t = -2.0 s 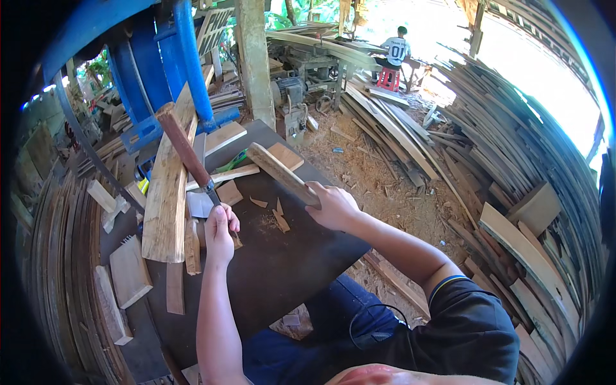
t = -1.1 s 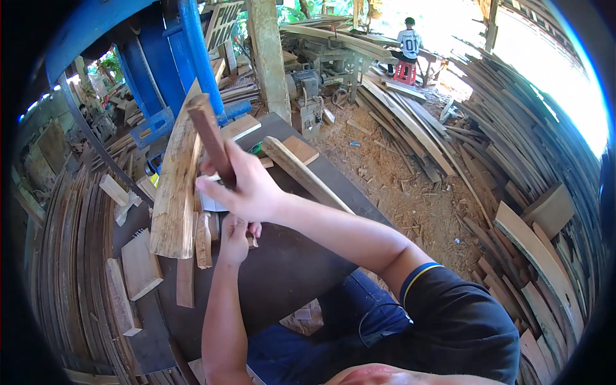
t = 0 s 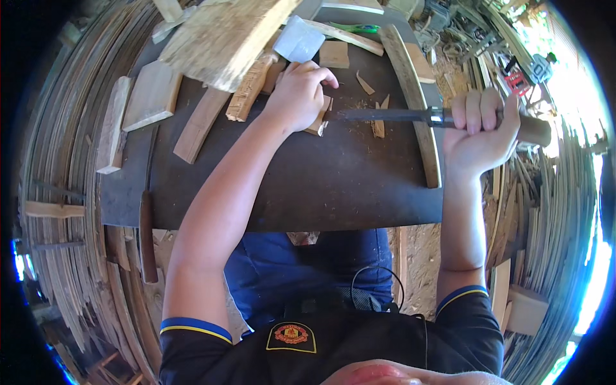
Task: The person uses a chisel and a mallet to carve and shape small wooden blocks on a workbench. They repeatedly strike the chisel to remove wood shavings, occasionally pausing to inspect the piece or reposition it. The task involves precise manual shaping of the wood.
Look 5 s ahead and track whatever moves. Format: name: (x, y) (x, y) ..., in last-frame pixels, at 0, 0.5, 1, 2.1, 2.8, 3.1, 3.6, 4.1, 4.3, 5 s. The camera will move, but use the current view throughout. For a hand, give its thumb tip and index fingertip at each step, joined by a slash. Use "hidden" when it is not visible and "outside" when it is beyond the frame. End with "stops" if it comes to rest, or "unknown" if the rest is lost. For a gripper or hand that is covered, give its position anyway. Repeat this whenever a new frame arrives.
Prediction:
chisel with brown wooden handle: (445, 117) (400, 57) (389, 49) (413, 56) (408, 49) (415, 42) (415, 46) (401, 42) (407, 44) (460, 46)
small carved wooden block: (319, 116) (324, 118) (324, 114) (337, 119) (335, 119) (331, 123) (329, 121) stops
left hand: (316, 81)/(330, 84) (326, 88)/(329, 90) (336, 93)/(330, 94) (347, 98)/(346, 97) (337, 102)/(340, 102) (332, 104)/(337, 103) (325, 95)/(333, 96) (320, 92)/(332, 94) (320, 93)/(330, 96) (325, 95)/(332, 98)
right hand: (512, 93)/(497, 121) outside outside outside outside outside outside outside outside outside

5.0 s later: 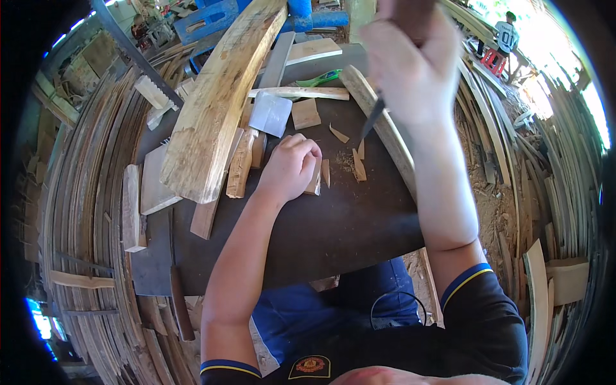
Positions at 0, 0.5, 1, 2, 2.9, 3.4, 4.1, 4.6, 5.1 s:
chisel with brown wooden handle: (390, 82) (458, 107) (484, 122) (405, 118) (388, 102) (345, 80) (355, 79) (346, 73) (316, 43)
small carved wooden block: (314, 177) (310, 166) (312, 162) (315, 165) (314, 166) (310, 167) (315, 160) (312, 161) (298, 158)
left hand: (308, 154)/(315, 154) (317, 167)/(313, 152) (319, 159)/(311, 153) (342, 187)/(314, 156) (343, 187)/(315, 148) (307, 176)/(316, 144) (321, 170)/(319, 149) (322, 172)/(319, 151) (312, 160)/(305, 145)
right hand: (378, 20)/(386, 12) (529, 42)/(515, 26) (580, 94)/(568, 67) (472, 22)/(463, 17) outside (323, 5)/(328, 26) (323, 12)/(344, 61) (322, 26)/(332, 60) (280, 39)/(286, 67)

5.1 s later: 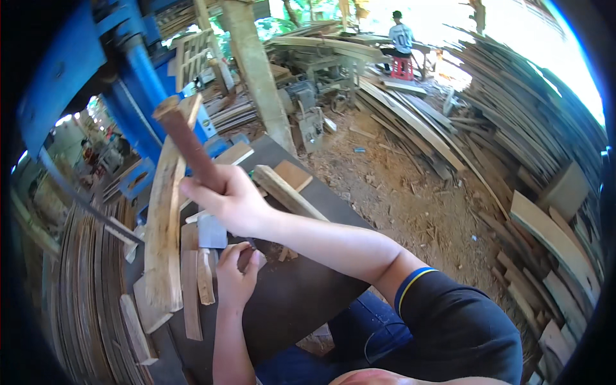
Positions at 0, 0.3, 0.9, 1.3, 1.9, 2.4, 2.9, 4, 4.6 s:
chisel with brown wooden handle: (210, 177) (210, 182) (227, 181) (234, 197) (233, 203) (233, 201) (232, 190) (234, 178) (231, 173)
left hand: (257, 255)/(248, 245) (254, 252)/(243, 246) (261, 250)/(250, 243) (263, 251)/(251, 243) (264, 252)/(252, 244) (264, 251)/(253, 243) (270, 247)/(260, 242) (270, 245)/(260, 236) (271, 244)/(261, 234)
right hand: (185, 187)/(199, 203) (178, 187)/(201, 202) (182, 173)/(200, 194) (184, 159)/(195, 183) (186, 159)/(203, 184) (188, 158)/(205, 185) (202, 155)/(230, 187) (205, 162)/(222, 179) (205, 159)/(233, 180)

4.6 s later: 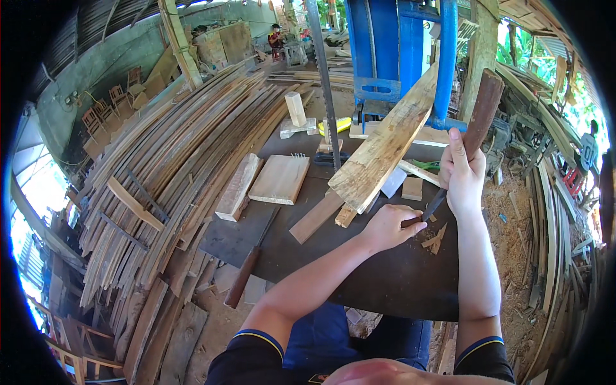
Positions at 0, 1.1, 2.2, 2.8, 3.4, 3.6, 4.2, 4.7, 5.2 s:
chisel with brown wooden handle: (462, 156) (462, 163) (460, 154) (453, 142) (445, 151) (449, 153) (446, 151) (449, 153) (460, 160)
long wooden stick used as mallet: (463, 207) (463, 207) (463, 207) (463, 207) (463, 207) (463, 207) (462, 223) (465, 218) (467, 223)
left hand: (424, 226)/(420, 213) (426, 226)/(421, 214) (429, 219)/(428, 211) (446, 191)/(445, 167) (453, 152)/(455, 165) (456, 157)/(454, 170) (451, 153)/(454, 161) (457, 154)/(458, 151) (466, 162)/(462, 151)
right hand: (454, 129)/(457, 161) (456, 129)/(457, 158) (462, 125)/(459, 123) (440, 137)/(446, 149) (479, 164)/(487, 140) (475, 199)/(483, 186) (453, 223)/(472, 200) stops

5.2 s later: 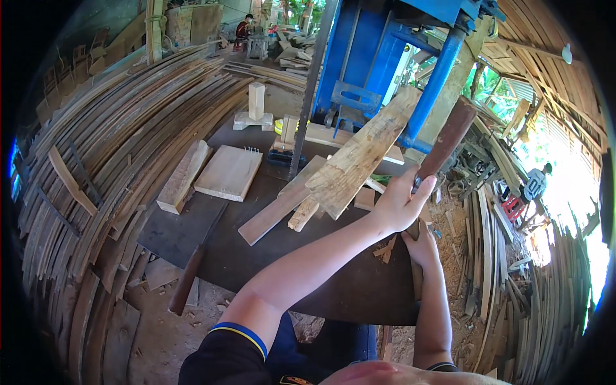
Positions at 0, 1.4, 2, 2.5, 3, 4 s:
chisel with brown wooden handle: (424, 178) (428, 180) (431, 176) (422, 174) (404, 163) (411, 166)
long wooden stick used as mallet: (414, 236) (416, 243) (418, 256) (415, 256) (414, 238) (415, 238)
left hand: (431, 181)/(425, 171) (436, 182)/(425, 174) (438, 179)/(434, 175) (434, 175)/(428, 179) (414, 150)/(410, 174) (424, 162)/(413, 179)

